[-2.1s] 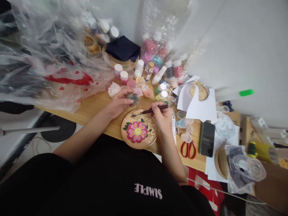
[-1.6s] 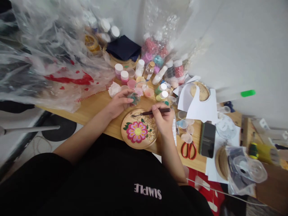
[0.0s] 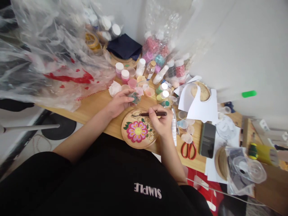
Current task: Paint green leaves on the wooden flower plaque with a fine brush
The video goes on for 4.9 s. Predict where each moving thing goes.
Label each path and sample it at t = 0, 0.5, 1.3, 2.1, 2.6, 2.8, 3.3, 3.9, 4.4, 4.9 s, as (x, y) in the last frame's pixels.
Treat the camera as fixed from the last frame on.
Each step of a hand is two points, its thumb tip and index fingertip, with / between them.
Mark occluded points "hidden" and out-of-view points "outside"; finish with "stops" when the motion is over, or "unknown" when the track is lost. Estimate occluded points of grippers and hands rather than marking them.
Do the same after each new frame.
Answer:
fine painting tool with dark brown handle: (150, 114) (150, 114) (150, 115) (151, 115) (150, 115) (154, 114) (161, 106) (160, 107) (163, 106) (164, 106)
left hand: (135, 100)/(136, 93) (135, 99)/(136, 93) (135, 99)/(136, 93) (135, 100)/(136, 93) (134, 99)/(135, 93) (134, 100)/(135, 93) (138, 106)/(136, 95) (140, 111)/(136, 97) (135, 105)/(134, 93) (131, 105)/(125, 94)
right hand: (149, 108)/(148, 116) (150, 109)/(148, 117) (149, 110)/(148, 118) (150, 109)/(148, 118) (150, 109)/(148, 117) (154, 108)/(152, 115) (168, 101)/(161, 105) (158, 103)/(156, 107) (162, 101)/(157, 105) (166, 100)/(155, 106)

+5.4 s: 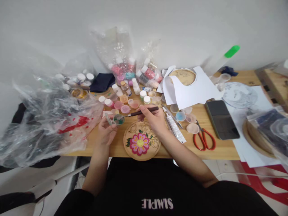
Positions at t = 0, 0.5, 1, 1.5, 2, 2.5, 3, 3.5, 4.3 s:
fine painting tool with dark brown handle: (140, 112) (138, 113) (137, 113) (138, 113) (138, 114) (142, 115) (138, 121) (136, 123) (136, 124)
left hand: (116, 124)/(112, 117) (116, 118)/(113, 117) (117, 118)/(115, 117) (116, 119)/(116, 117) (118, 118)/(117, 117) stops
right hand: (139, 106)/(137, 111) (139, 106)/(138, 111) (139, 106)/(141, 110) (138, 106)/(139, 112) (138, 107)/(139, 113) (143, 104)/(146, 111) (134, 114)/(138, 123) (132, 118)/(136, 126) (133, 119)/(136, 127)

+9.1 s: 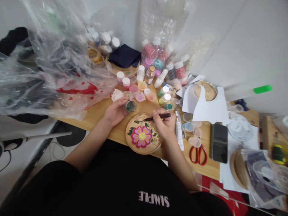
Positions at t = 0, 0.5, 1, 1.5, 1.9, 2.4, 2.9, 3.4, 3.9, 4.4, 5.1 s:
fine painting tool with dark brown handle: (153, 118) (153, 118) (155, 117) (158, 110) (158, 111) (160, 109) (163, 108) (163, 111) (155, 116) stops
small clear cup of green paint: (131, 106) (131, 106) (132, 106) (133, 108) (136, 108) (137, 108) (138, 108) (135, 106) (132, 106) stops
left hand: (128, 100)/(128, 99) (128, 100)/(128, 100) (129, 100)/(128, 99) (131, 103)/(131, 102) (136, 110)/(134, 103) (135, 112)/(133, 104) (133, 108)/(133, 102) (131, 104)/(132, 100) (130, 100)/(130, 100) stops
right hand: (152, 111)/(151, 121) (152, 111)/(151, 121) (154, 110)/(152, 119) (166, 103)/(160, 109) (162, 105)/(155, 110) (165, 104)/(158, 109) (171, 100)/(163, 106) (172, 104)/(169, 109) (155, 109)/(153, 116) stops

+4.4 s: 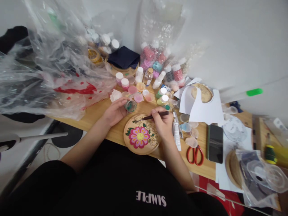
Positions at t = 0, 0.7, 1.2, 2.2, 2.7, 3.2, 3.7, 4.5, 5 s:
fine painting tool with dark brown handle: (152, 116) (151, 117) (151, 117) (151, 117) (151, 117) (151, 118) (151, 119) (152, 119) (158, 115)
right hand: (151, 110)/(149, 117) (151, 111)/(150, 118) (151, 110)/(150, 118) (151, 111)/(149, 118) (151, 111)/(149, 118) (151, 111)/(150, 119) (150, 113)/(148, 121) (151, 114)/(149, 122) (162, 107)/(162, 113)

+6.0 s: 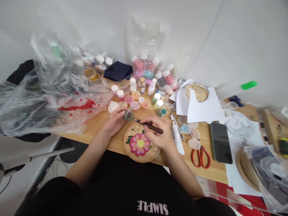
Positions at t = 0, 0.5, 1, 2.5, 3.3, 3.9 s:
fine painting tool with dark brown handle: (148, 124) (151, 123) (149, 123) (148, 121) (154, 119) (156, 124)
small clear cup of green paint: (129, 116) (129, 116) (129, 115) (129, 114) (128, 113) (123, 113)
left hand: (125, 112)/(127, 110) (126, 112)/(127, 110) (126, 112)/(126, 109) (126, 114)/(123, 110) (124, 111)/(123, 108) (121, 108)/(119, 109)
right hand: (145, 127)/(141, 125) (148, 125)/(144, 125) (146, 125)/(142, 125) (146, 123)/(138, 120) (154, 121)/(147, 117) (155, 122)/(150, 125)

